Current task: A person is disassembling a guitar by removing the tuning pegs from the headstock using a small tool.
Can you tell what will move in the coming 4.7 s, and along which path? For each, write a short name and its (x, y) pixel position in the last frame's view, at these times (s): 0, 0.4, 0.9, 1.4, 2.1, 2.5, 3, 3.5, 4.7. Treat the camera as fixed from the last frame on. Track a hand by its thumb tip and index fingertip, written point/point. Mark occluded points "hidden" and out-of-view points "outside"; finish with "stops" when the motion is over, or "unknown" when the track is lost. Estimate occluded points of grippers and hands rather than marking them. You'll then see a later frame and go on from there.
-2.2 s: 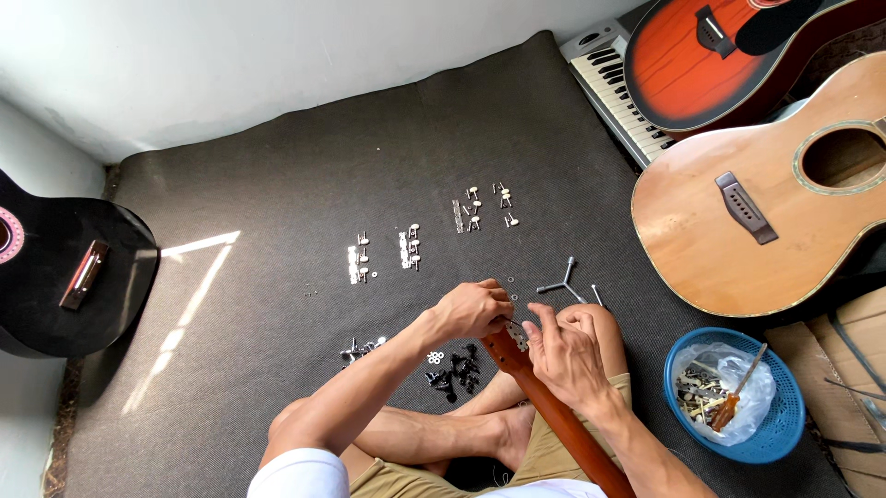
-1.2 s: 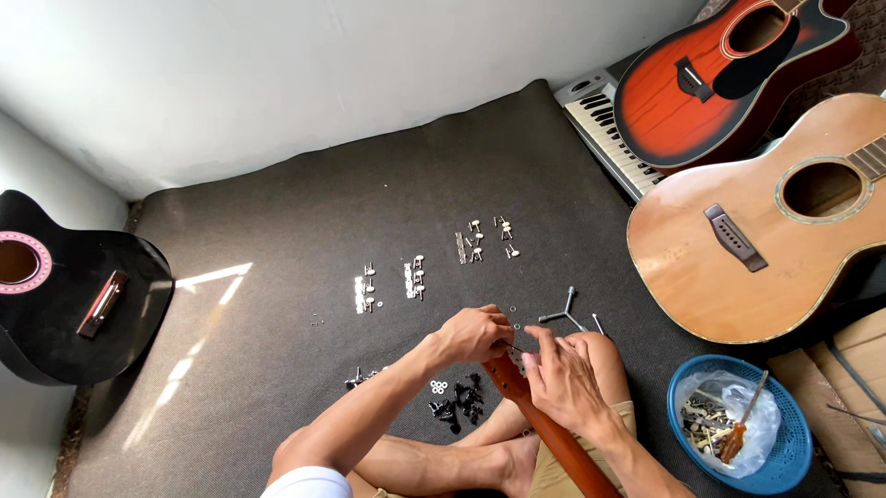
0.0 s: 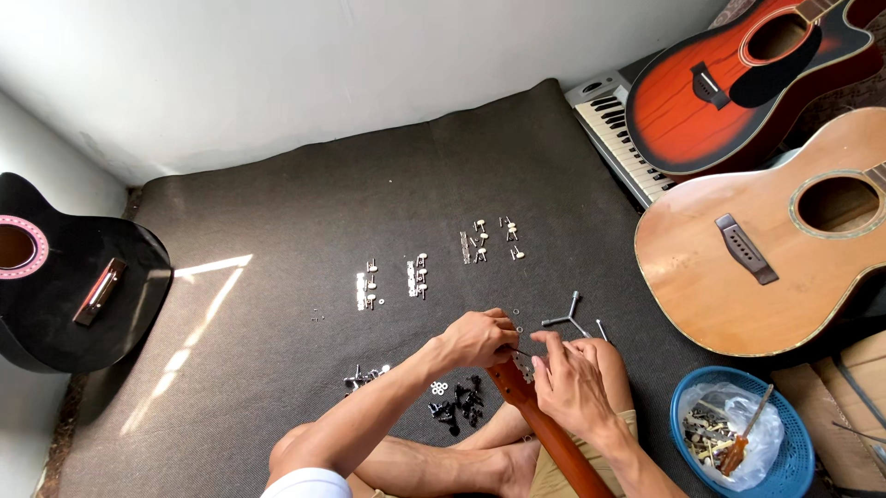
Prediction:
reddish-brown guitar: (558, 443) (557, 444) (558, 443) (559, 442) (558, 446) (558, 446) (558, 445) (557, 446) (571, 463)
small screwdriver: (532, 357) (530, 358) (530, 357) (530, 356) (528, 357) (530, 357) (532, 358) (531, 359) (562, 341)
right hand: (536, 360)/(531, 341) (535, 361)/(531, 342) (535, 362)/(535, 339) (530, 359)/(536, 336) (526, 359)/(531, 359) (536, 361)/(530, 347) (531, 355)/(534, 338) (534, 360)/(528, 336) (578, 342)/(564, 334)

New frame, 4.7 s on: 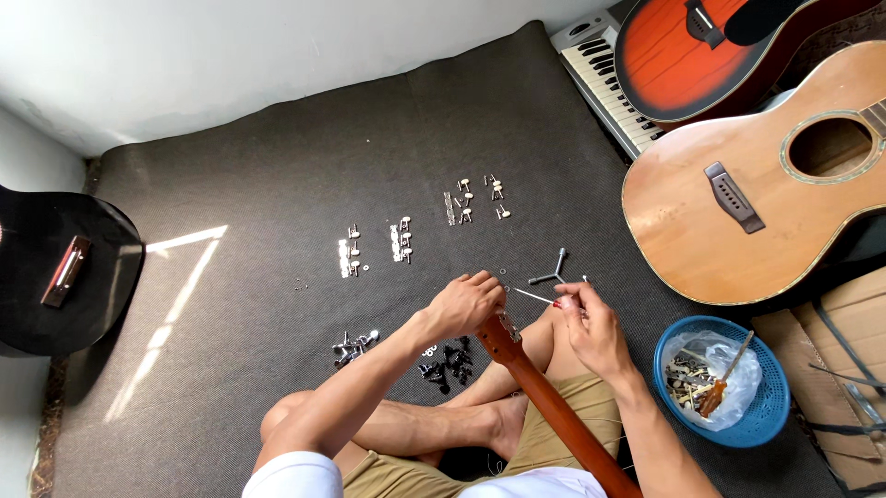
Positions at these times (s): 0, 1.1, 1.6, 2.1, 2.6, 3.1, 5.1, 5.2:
reddish-brown guitar: (561, 418) (569, 398) stops
small screwdriver: (551, 302) (581, 281) (579, 275) (574, 275) (575, 277) (574, 274) (570, 303) (569, 312)
left hand: (504, 312)/(495, 303) (465, 240)/(464, 240) (488, 197)/(489, 195) (489, 192)/(491, 192) (481, 178)/(472, 189) (438, 271)/(448, 298) (460, 457)/(486, 477) (495, 414)/(500, 462)
right hand: (567, 302)/(553, 294) (582, 286)/(580, 288) (578, 276)/(579, 283) (571, 276)/(570, 281) (572, 278)/(571, 285) (574, 279)/(575, 281) (577, 304)/(578, 306) (575, 310)/(572, 313)

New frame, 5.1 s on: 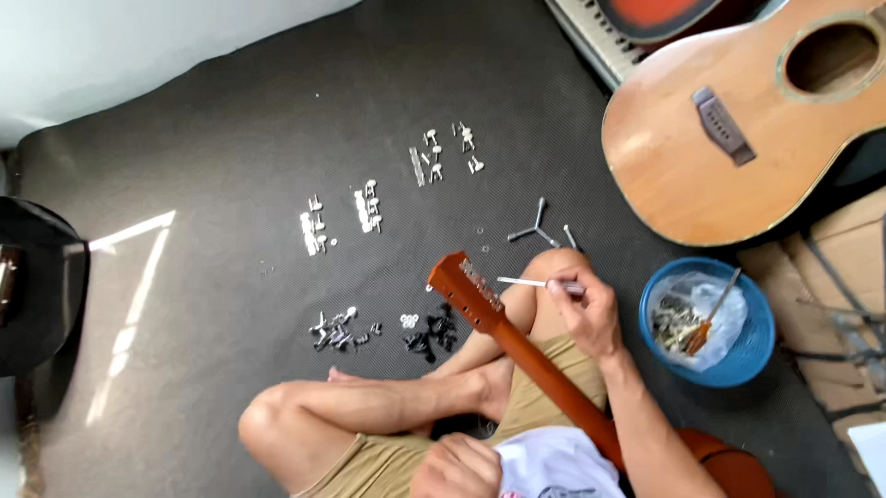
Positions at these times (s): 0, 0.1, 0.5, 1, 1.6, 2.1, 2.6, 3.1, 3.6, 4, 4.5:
reddish-brown guitar: (556, 385) (556, 385) (556, 385) (555, 386) (558, 387) (554, 394) (555, 396) (562, 404) (561, 392) (563, 394) (567, 398)
small screwdriver: (545, 284) (545, 294) (542, 303) (535, 302) (522, 307) (509, 311) (505, 312) stops
left hand: (442, 455)/(471, 471) (466, 436)/(479, 476) (446, 287)/(444, 270) (484, 296)/(483, 283) (492, 302)/(490, 295) (490, 303)/(490, 299) (487, 306)/(487, 301) (485, 309)/(485, 301) (483, 305)/(484, 297) (487, 300)/(489, 295) (490, 301)/(487, 295)
right hand: (552, 284)/(554, 286) (551, 293)/(548, 295) (532, 303)/(534, 300) (530, 302)/(532, 303) (521, 306)/(523, 307) (517, 311)/(512, 306) (510, 316)/(510, 311) (504, 313)/(506, 314) (509, 315)/(512, 309) (511, 306)/(513, 298) (509, 310)/(503, 302)

